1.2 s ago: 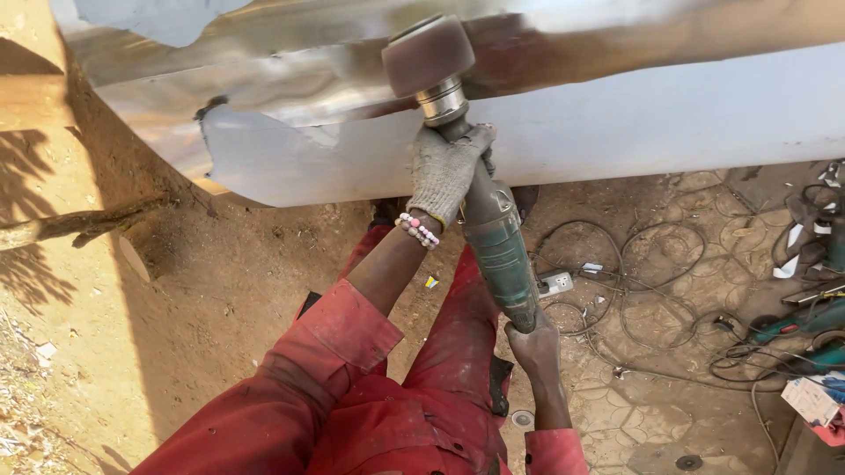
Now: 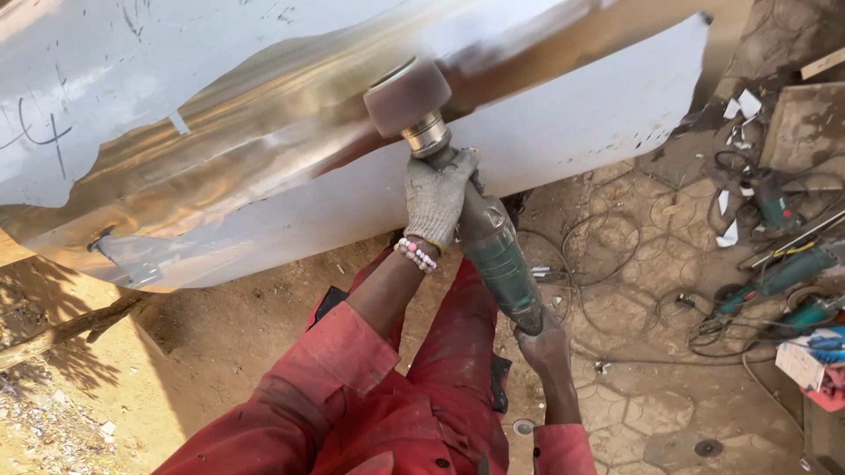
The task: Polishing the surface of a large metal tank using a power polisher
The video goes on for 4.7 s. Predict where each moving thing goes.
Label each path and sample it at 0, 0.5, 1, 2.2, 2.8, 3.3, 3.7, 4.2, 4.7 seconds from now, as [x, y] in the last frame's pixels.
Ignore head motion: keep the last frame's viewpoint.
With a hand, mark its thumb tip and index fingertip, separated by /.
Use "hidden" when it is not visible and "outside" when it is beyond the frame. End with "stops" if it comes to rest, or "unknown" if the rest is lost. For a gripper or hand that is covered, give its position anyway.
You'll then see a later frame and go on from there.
green power polisher with sanding drum: [475, 211] [650, 152] [551, 181] [505, 194] [441, 222] [335, 242] [469, 231] [322, 311] [248, 395]
left hand: [482, 150]/[478, 164] [725, 70]/[681, 66] [595, 101]/[576, 113] [513, 130]/[511, 139] [417, 171]/[408, 178] [292, 197]/[293, 202] [437, 189]/[432, 190] [250, 279]/[254, 291] [181, 366]/[174, 379]
right hand: [517, 323]/[528, 308] [621, 303]/[629, 295] [575, 315]/[576, 296] [566, 313]/[570, 294] [515, 328]/[521, 313] [433, 331]/[438, 309] [505, 361]/[518, 352] [459, 379]/[468, 357] [421, 425]/[437, 391]

